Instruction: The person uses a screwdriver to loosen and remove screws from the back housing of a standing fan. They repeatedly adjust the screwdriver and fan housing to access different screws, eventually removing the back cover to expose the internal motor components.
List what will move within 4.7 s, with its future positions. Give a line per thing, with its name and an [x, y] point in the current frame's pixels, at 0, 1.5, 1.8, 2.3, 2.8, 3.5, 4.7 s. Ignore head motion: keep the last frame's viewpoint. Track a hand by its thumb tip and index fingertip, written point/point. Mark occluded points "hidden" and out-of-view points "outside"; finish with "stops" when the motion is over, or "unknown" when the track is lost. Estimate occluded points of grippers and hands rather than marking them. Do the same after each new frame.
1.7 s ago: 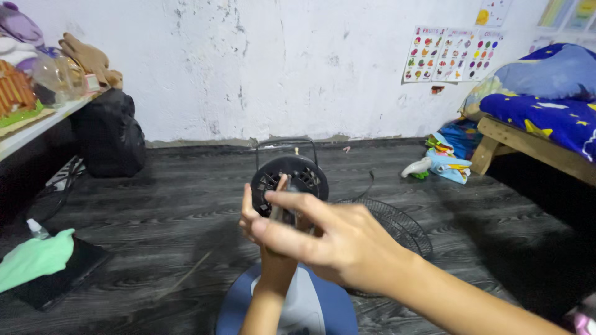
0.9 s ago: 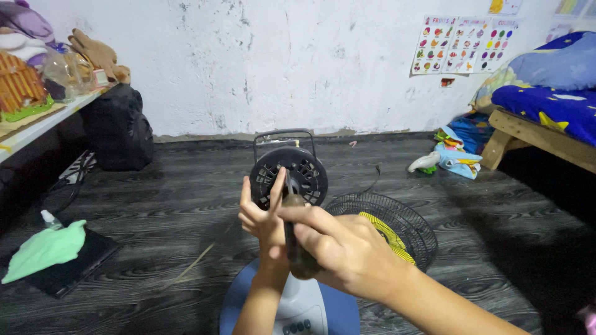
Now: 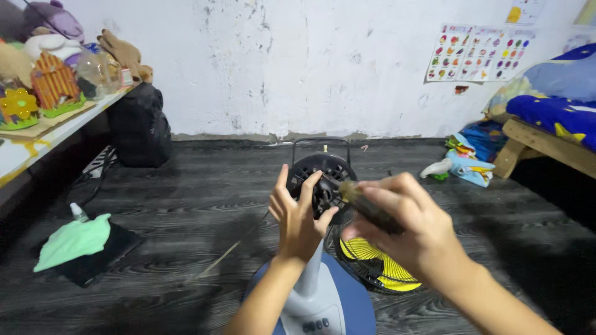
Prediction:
screwdriver with amber and black handle: [356, 196] [357, 193] [345, 200] [350, 213] stops
left hand: [335, 212]/[315, 174] [339, 210]/[312, 175] [333, 206]/[308, 170] [328, 203]/[309, 166] [324, 201]/[312, 167] [327, 199]/[310, 166] [319, 203]/[308, 167]
right hand: [347, 234]/[368, 191] [361, 201]/[383, 192] [351, 230]/[365, 208] [358, 254]/[368, 220] [362, 249]/[373, 225] [353, 242]/[365, 220] [354, 237]/[361, 219]

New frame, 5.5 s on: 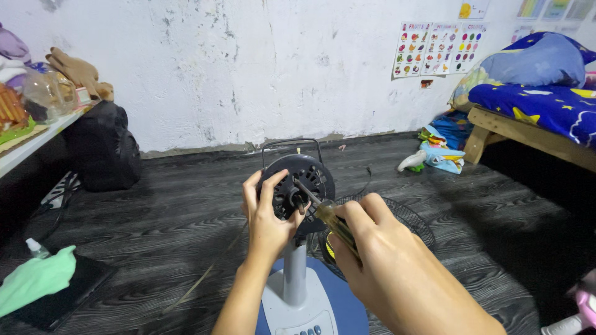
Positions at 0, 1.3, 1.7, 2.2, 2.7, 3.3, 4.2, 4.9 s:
screwdriver with amber and black handle: [328, 215] [330, 214] [332, 214] [333, 215] [335, 214] [339, 213] [342, 211] [372, 193]
left hand: [305, 206]/[284, 172] [307, 203]/[283, 172] [307, 205]/[284, 175] [307, 206]/[287, 174] [304, 205]/[274, 169] [304, 199]/[270, 164] [302, 202]/[289, 181] [308, 203]/[294, 183]
right hand: [333, 246]/[340, 223] [336, 247]/[344, 224] [337, 245]/[348, 225] [339, 245]/[347, 224] [339, 243]/[346, 220] [342, 242]/[355, 226] [348, 237]/[351, 210] [391, 205]/[379, 184]

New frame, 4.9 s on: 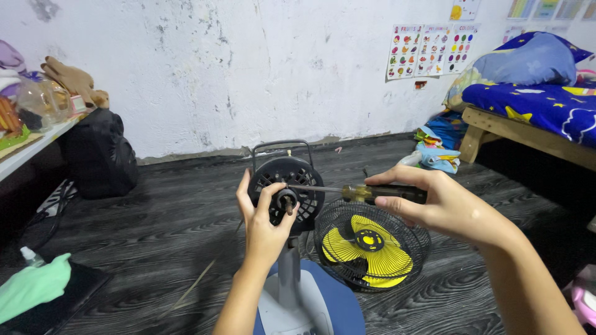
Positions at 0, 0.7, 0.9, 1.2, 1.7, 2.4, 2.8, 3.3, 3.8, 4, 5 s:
screwdriver with amber and black handle: [358, 194] [357, 191] [357, 189] [352, 190] [324, 202] [317, 205] [316, 207] [311, 210] [302, 215] [298, 218] [298, 219]
left hand: [298, 206]/[283, 186] [297, 205]/[284, 183] [297, 206]/[286, 180] [297, 206]/[286, 179] [295, 207]/[280, 178] [295, 206]/[255, 178] [295, 204]/[255, 175] [294, 207]/[279, 185] stops
right hand: [376, 205]/[365, 185] [384, 186]/[370, 184] [385, 188]/[372, 182] [372, 198]/[366, 182] [333, 224]/[330, 198] [326, 231]/[324, 201] [324, 233]/[322, 203] [314, 242]/[316, 214] [310, 261]/[304, 222] [305, 271]/[295, 229] [318, 272]/[296, 223]

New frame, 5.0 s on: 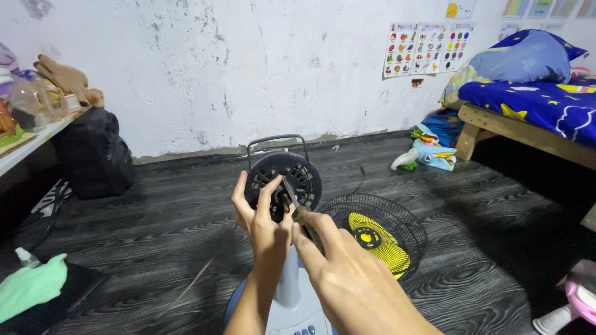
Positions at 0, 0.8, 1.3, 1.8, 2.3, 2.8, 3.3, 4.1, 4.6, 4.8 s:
screwdriver with amber and black handle: [302, 217] [304, 209] [305, 207] [314, 197] [311, 200] [319, 190] [325, 182] [321, 193] [328, 194] [327, 194]
left hand: [290, 207]/[282, 182] [295, 208]/[270, 178] [297, 213]/[258, 171] [277, 211]/[270, 166] [284, 213]/[276, 167] [284, 214]/[275, 169] [282, 212]/[274, 169] [286, 212]/[272, 167] [287, 208]/[254, 181] [287, 207]/[262, 186]
right hand: [322, 270]/[300, 221] [303, 247]/[304, 218] [303, 249]/[306, 221] [303, 216]/[326, 185] [307, 225]/[318, 199] [303, 224]/[322, 178] [335, 195]/[335, 167] [324, 200]/[341, 193] [345, 220]/[344, 184] [342, 219]/[342, 187]

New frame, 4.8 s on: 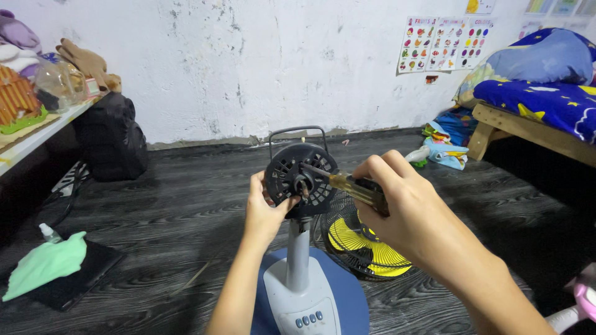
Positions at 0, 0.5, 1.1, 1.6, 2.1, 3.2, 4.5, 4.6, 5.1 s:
screwdriver with amber and black handle: [344, 182] [344, 183] [346, 183] [346, 183] [346, 181] [328, 194] [331, 193] [319, 201] [309, 209]
left hand: [298, 197]/[275, 175] [286, 190]/[277, 176] [277, 189]/[278, 183] [277, 189]/[275, 181] [275, 188]/[272, 181] [282, 190]/[276, 179] [274, 184]/[274, 175] stops
right hand: [357, 208]/[358, 177] [356, 206]/[359, 177] [357, 206]/[358, 176] [358, 208]/[362, 177] [359, 208]/[360, 175] [331, 211]/[345, 199] [340, 229]/[344, 201] [333, 247]/[323, 211] [330, 268]/[309, 218]

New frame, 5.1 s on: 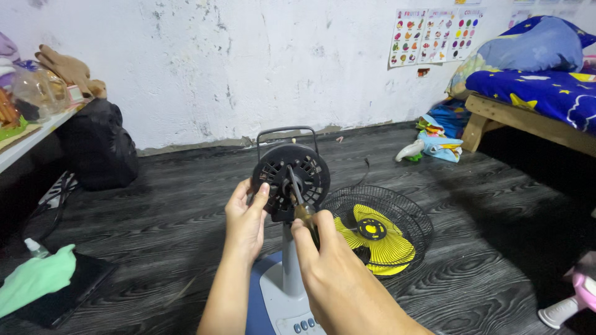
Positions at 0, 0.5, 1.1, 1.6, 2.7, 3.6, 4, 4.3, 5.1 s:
screwdriver with amber and black handle: [303, 213] [303, 214] [302, 214] [311, 201] [309, 190] [307, 202] [295, 191] [307, 199] [310, 202]
left hand: [266, 187]/[264, 179] [268, 188]/[265, 181] [267, 186]/[264, 180] [267, 185]/[265, 178] [266, 192]/[251, 161] [306, 193]/[300, 176] [295, 187]/[298, 175] [296, 191]/[302, 175] [322, 200]/[302, 184]
right hand: [326, 273]/[303, 222] [322, 274]/[302, 225] [323, 273]/[303, 224] [318, 231]/[315, 206] [306, 217]/[314, 195] [287, 213]/[326, 199] [316, 242]/[295, 216] [303, 238]/[311, 197] [297, 228]/[326, 199]

